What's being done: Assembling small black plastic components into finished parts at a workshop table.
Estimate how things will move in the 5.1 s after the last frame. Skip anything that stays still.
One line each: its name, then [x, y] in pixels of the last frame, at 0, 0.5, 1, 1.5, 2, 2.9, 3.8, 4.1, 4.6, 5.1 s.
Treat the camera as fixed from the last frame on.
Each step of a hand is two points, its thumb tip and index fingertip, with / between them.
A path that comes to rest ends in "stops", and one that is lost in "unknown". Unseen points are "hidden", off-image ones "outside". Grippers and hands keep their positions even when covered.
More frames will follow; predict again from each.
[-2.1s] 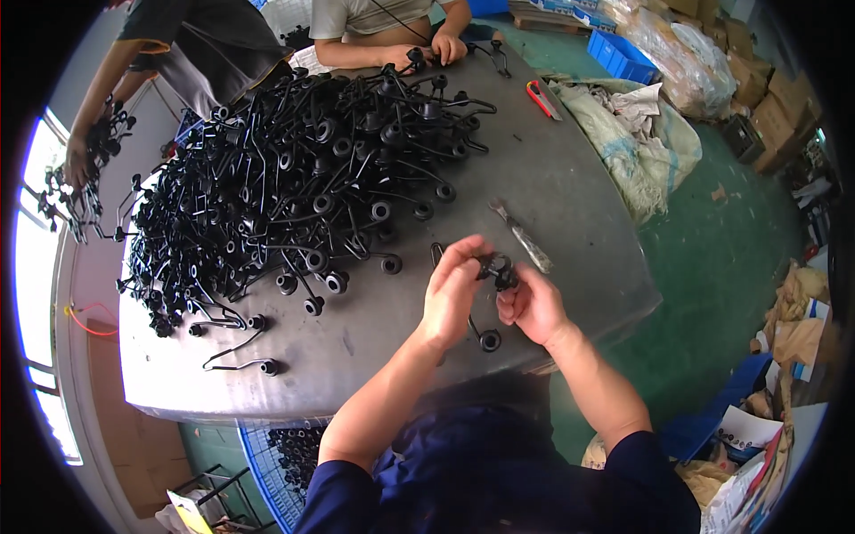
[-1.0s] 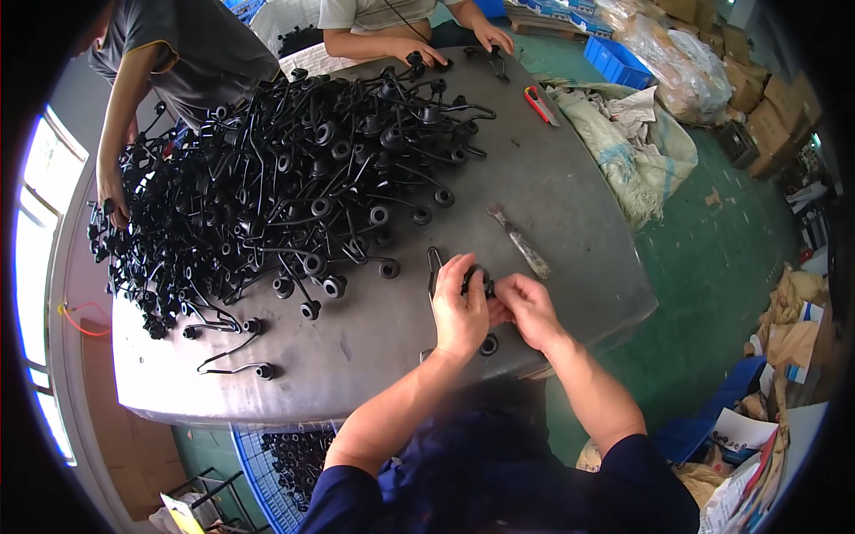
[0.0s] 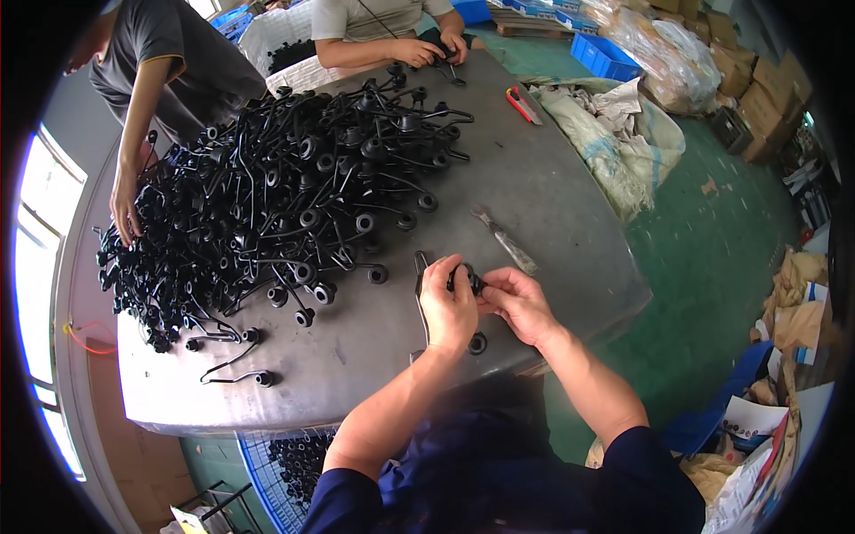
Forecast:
black plastic clip with spring: [465, 282] [479, 274] [475, 275] [459, 266] [465, 294] [468, 295] [440, 300] [438, 304] stops
small black plastic piece: [478, 287] hidden hidden hidden [505, 273] stops
left hand: [460, 270]/[457, 260] [469, 261]/[467, 252] [470, 265]/[471, 254] [458, 262]/[457, 247] [468, 293]/[457, 265] [433, 330]/[422, 302] [419, 289]/[424, 284] [421, 297]/[424, 297] [422, 296]/[432, 295] [433, 303]/[426, 283]
right hand: [486, 288]/[482, 284] [493, 284]/[491, 276] [496, 290]/[493, 279] [488, 286]/[494, 269] [465, 307]/[468, 270] [457, 309]/[459, 282] [437, 313]/[433, 286] [433, 317]/[429, 292] [437, 321]/[431, 297] [506, 276]/[516, 265]

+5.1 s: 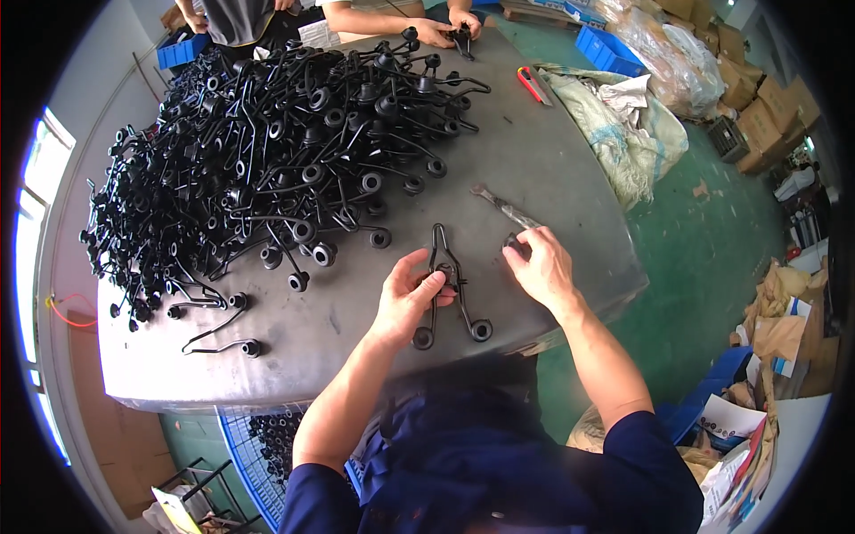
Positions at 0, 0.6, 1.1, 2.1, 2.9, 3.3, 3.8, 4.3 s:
black plastic clip with spring: [445, 280] [444, 279] [439, 277] [444, 278] [436, 282] [438, 281] [425, 282] [428, 280]
small black plastic piece: [516, 248] [515, 251] [515, 251] [462, 283] [456, 284] [455, 282] hidden hidden
left hand: [437, 273]/[429, 253] [436, 278]/[428, 253] [452, 282]/[422, 256] [432, 253]/[438, 250] [446, 285]/[438, 258] [448, 283]/[435, 255] [431, 287]/[425, 258] [436, 286]/[425, 254]
right hand: [511, 251]/[522, 241] [467, 276]/[468, 271] [465, 281]/[462, 271] [473, 296]/[471, 275] [458, 298]/[455, 281] [476, 281]/[471, 269] [454, 294]/[449, 283] [453, 275]/[462, 287]

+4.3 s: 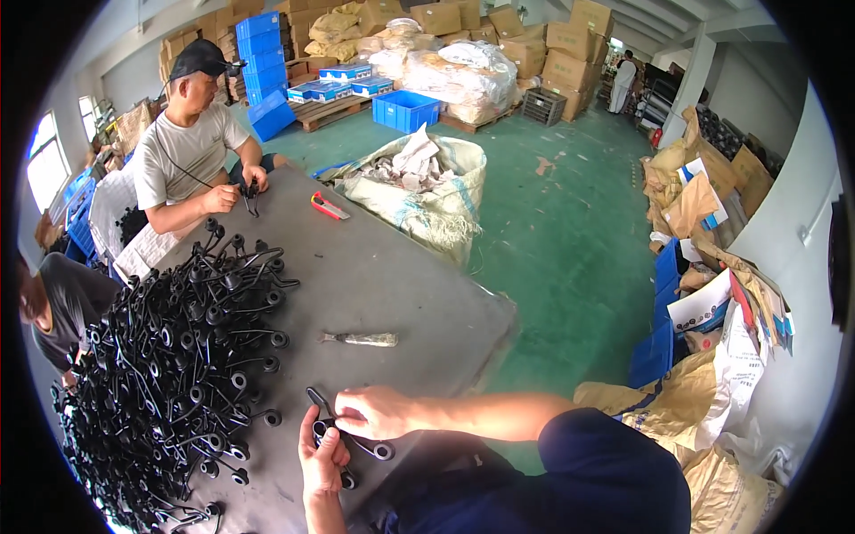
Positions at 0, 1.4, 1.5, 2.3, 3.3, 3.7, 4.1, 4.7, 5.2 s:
black V-shaped wire frame with round ends: [335, 430] [337, 430] [336, 430] [333, 432] [332, 426] [326, 428] [336, 424] [329, 424] [308, 419]
black plastic clip with spring: [326, 429] [328, 425] [328, 425] [325, 427] [328, 416] [334, 420] [347, 419] [337, 420] [314, 410]
metal hand tool with wrapped handle: [361, 339] [361, 339] [361, 339] [361, 339] [362, 323] [360, 362] [358, 367] [353, 367] [370, 434]
right hand: [338, 417]/[355, 419] [340, 413]/[354, 420] [341, 412]/[355, 420] [334, 411]/[341, 423] [383, 337]/[388, 322] [374, 305]/[375, 306] [348, 319]/[354, 319] [343, 336]/[350, 325] [391, 448]/[395, 438]

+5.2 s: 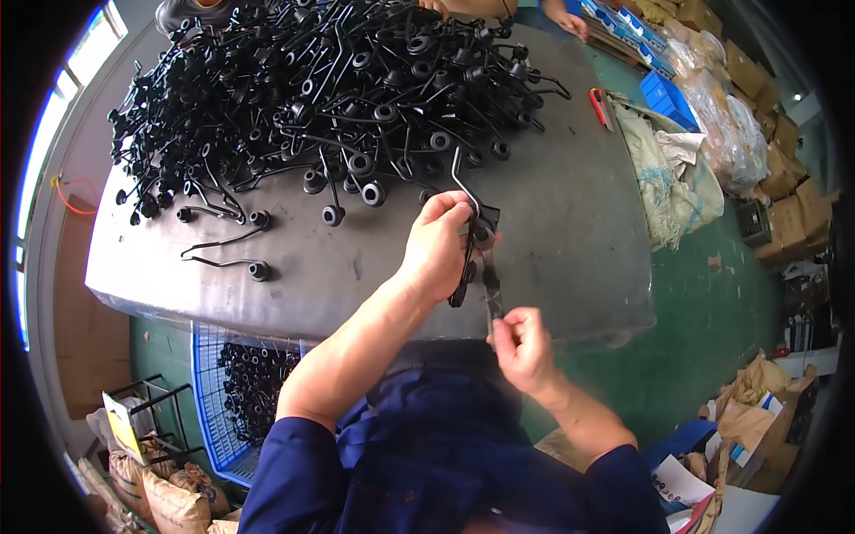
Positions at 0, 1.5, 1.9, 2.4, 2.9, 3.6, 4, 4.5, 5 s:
black V-shaped wire frame with round ends: [469, 231] [492, 240] [468, 227] [293, 215] [206, 388] hidden hidden hidden hidden
black plastic clip with spring: [481, 230] [503, 249] [481, 222] [304, 208] [211, 393] hidden hidden hidden hidden
metal hand tool with wrapped handle: [493, 294] [565, 258] [520, 266] [573, 227] [584, 213] hidden hidden [582, 235] [582, 235]
black V-shaped wire frame with round ends: hidden hidden hidden hidden hidden [507, 139] [522, 111] [559, 218] [484, 241]
left hand: [461, 203]/[469, 200] [496, 200]/[513, 221] [464, 189]/[480, 194] [316, 219]/[299, 188] [219, 392]/[210, 390] [172, 337]/[158, 327] [174, 316]/[162, 300] [242, 225]/[236, 206] [231, 169]/[221, 150]
right hand: [499, 322]/[511, 318] [603, 259]/[592, 248] [539, 292]/[537, 273] [578, 261]/[578, 248] [592, 224]/[596, 220] [512, 182]/[534, 153] [546, 147]/[552, 135] [620, 168]/[606, 185] [501, 228]/[509, 208]

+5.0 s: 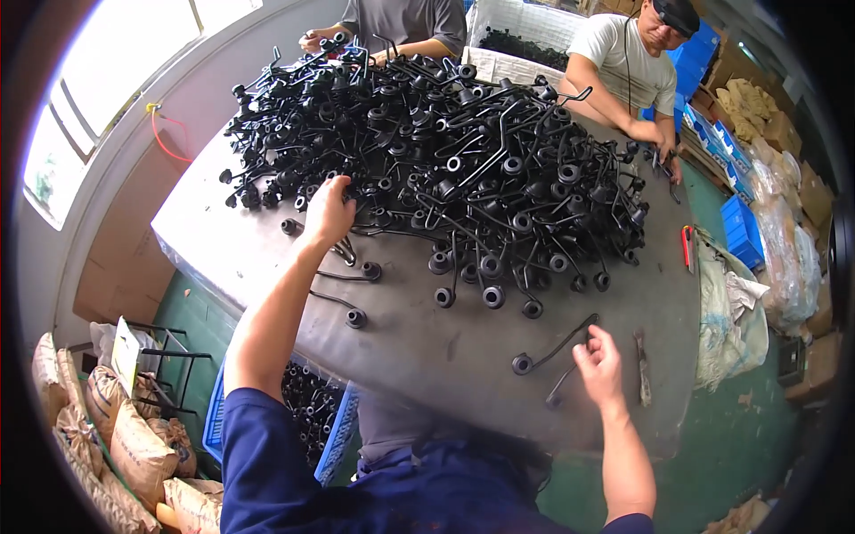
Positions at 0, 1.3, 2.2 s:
black V-shaped wire frame with round ends: [562, 354] [557, 366] [553, 378]
black plastic clip with spring: [350, 191] [366, 277] [463, 337]
left hand: [352, 202]/[348, 180] [351, 273]/[361, 251] [460, 343]/[462, 315]
right hand: [580, 347]/[591, 330] [566, 357]/[577, 341] [562, 372]/[568, 355]

